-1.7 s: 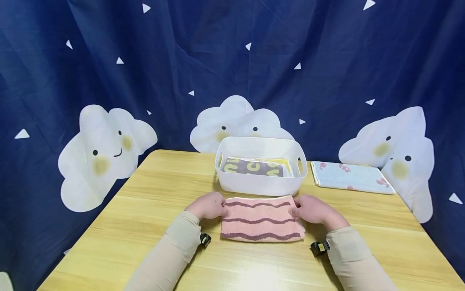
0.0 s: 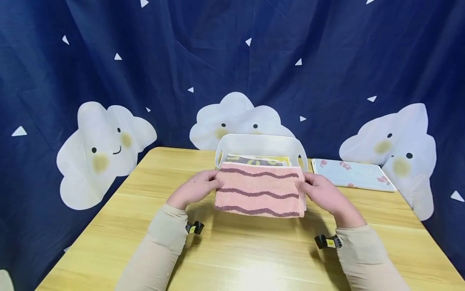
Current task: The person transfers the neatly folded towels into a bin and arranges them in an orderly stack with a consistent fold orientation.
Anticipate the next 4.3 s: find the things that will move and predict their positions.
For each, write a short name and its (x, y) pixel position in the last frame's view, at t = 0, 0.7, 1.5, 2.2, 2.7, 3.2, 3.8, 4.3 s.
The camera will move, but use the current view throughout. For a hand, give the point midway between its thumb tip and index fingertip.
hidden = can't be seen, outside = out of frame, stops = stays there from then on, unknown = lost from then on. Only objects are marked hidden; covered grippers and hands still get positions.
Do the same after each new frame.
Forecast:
pink towel with wavy stripes: (260, 190) (261, 161) (260, 154) (258, 164) stops
left hand: (222, 184) (225, 156) (226, 150) (225, 149) (217, 147) stops
right hand: (295, 182) (294, 154) (292, 151) (293, 150) (303, 149) (329, 162) (339, 172) (336, 177)

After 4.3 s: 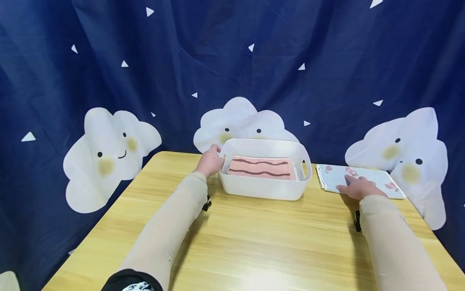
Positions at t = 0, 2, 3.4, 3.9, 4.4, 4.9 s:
light blue towel with pink flowers: (360, 181) (366, 223) (297, 223) (267, 221) stops
left hand: (221, 155) (220, 155) (220, 155) (220, 155) (221, 154) (220, 176)
right hand: (342, 182) (346, 224) (280, 223) (252, 217) (252, 220) (284, 215)

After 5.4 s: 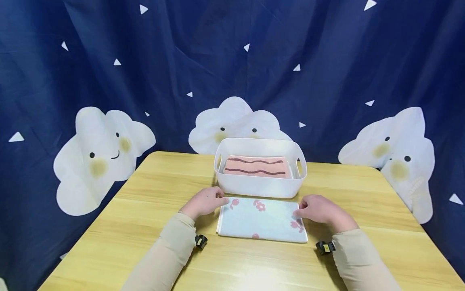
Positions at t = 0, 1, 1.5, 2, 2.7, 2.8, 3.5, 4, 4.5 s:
light blue towel with pink flowers: (262, 219) (262, 220) (261, 210) (261, 196) (259, 179) (259, 174) (258, 156) (258, 156) (259, 165)
left hand: (225, 202) (222, 220) (223, 209) (223, 189) (221, 174) (222, 169) (223, 150) (224, 153) (225, 155)
right hand: (297, 216) (297, 220) (296, 211) (299, 198) (296, 178) (297, 173) (291, 154) stops

